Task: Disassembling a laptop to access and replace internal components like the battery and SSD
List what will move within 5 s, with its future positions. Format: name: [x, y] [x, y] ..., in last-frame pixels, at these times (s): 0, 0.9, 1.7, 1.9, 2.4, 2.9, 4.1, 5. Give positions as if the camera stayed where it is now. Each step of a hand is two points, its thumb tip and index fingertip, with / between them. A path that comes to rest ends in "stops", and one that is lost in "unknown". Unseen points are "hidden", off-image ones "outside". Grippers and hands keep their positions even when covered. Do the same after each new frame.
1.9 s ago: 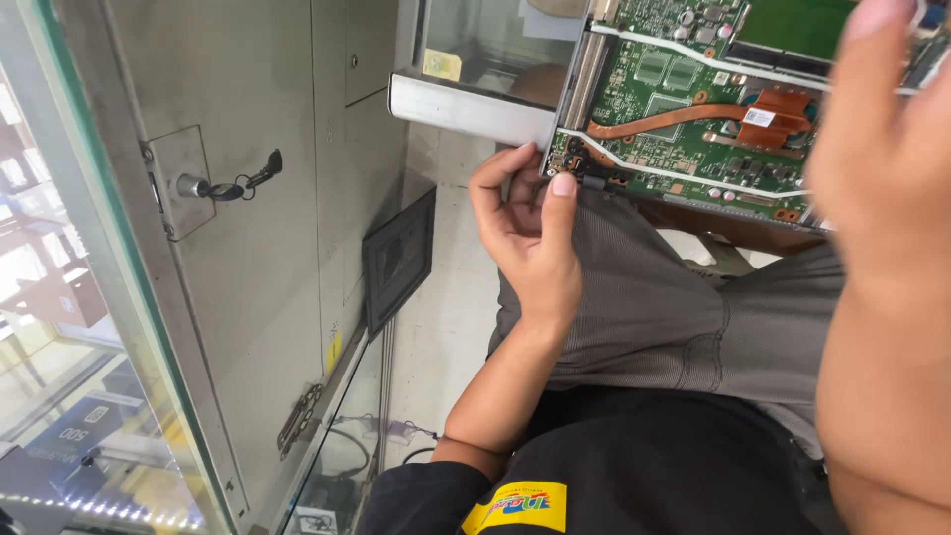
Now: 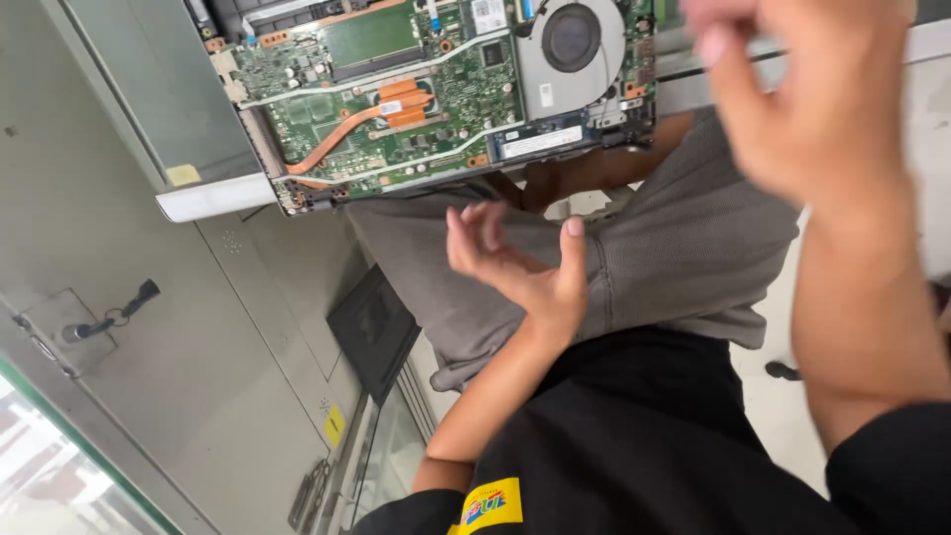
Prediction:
thin black antenna wire: [606, 71] [606, 71] [606, 71] [606, 71] [619, 101] [589, 107] [591, 113] [600, 95]
left hand: [569, 222]/[452, 218] [595, 152]/[553, 117] [596, 149]/[558, 121] [590, 144]/[562, 127] [579, 142]/[561, 129] [576, 140]/[567, 138] [616, 144]/[586, 131] [575, 132]/[585, 109]
right hand: [715, 15]/[705, 48] [643, 135]/[658, 82] [670, 148]/[663, 105] [627, 91]/[598, 99] [606, 94]/[640, 97] [581, 103]/[614, 97] [594, 109]/[605, 105] [604, 78]/[631, 81]

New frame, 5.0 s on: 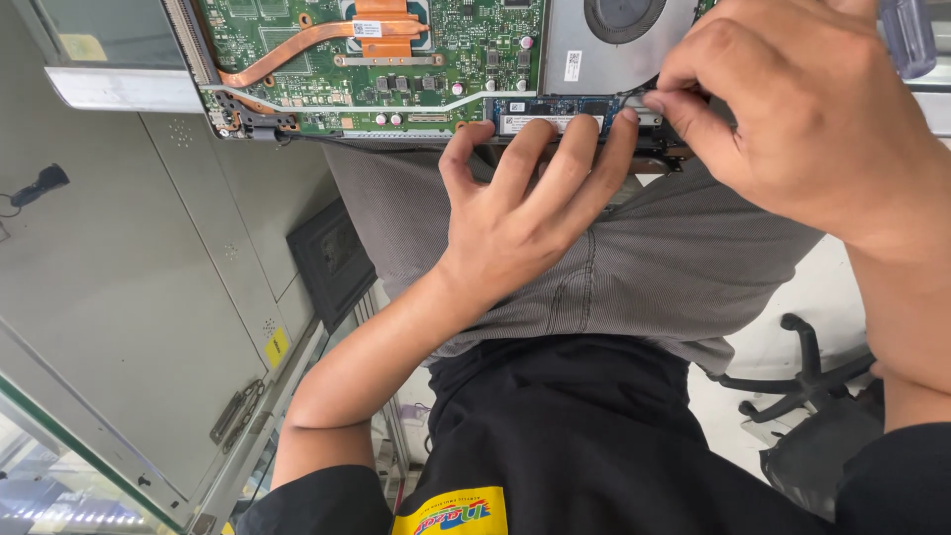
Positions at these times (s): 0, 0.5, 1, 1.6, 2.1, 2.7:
thin black antenna wire: [645, 94] [661, 87] [668, 75] stops
left hand: [602, 139]/[621, 114] [588, 137]/[620, 103] [587, 140]/[619, 104] [592, 130]/[620, 108] [614, 114]/[635, 88] [600, 119]/[640, 85]
right hand: [656, 70]/[689, 87] [679, 64]/[692, 93] [688, 60]/[706, 77] [700, 69]/[677, 72] [697, 63]/[719, 53] [696, 66]/[713, 53]

